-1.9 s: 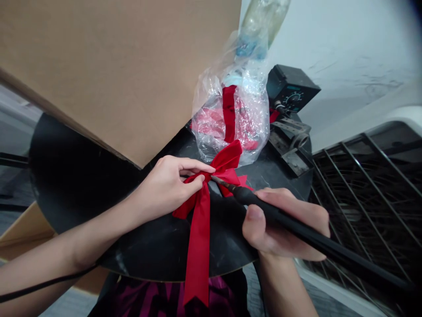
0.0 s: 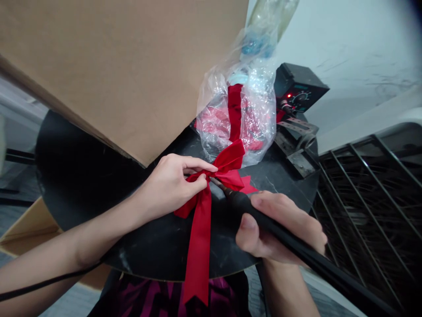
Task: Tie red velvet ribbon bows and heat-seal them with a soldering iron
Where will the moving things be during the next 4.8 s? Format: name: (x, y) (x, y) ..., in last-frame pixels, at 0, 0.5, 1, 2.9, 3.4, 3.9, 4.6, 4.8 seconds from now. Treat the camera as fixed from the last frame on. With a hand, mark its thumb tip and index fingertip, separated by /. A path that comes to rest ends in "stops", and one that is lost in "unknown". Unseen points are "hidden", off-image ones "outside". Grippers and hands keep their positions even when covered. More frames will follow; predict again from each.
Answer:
black soldering iron: (285, 238) (276, 236) outside hidden (336, 146) stops
red velvet bow with silver tie: hidden hidden hidden outside hidden (232, 158) (186, 195) (186, 195)
short red velvet strip: hidden hidden hidden hidden hidden hidden (260, 91) (240, 110)
right hand: (248, 207)/(251, 206) (240, 205)/(246, 203) outside unknown

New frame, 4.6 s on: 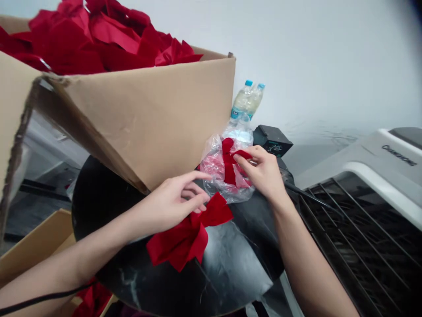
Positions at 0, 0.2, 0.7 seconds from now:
short red velvet strip: (242, 155) (229, 174) (218, 179)
left hand: (210, 196)/(215, 180) (221, 176)/(224, 167) (213, 180)/(214, 179)
right hand: (234, 158)/(230, 157) (227, 173)/(220, 168) (224, 181)/(224, 175)

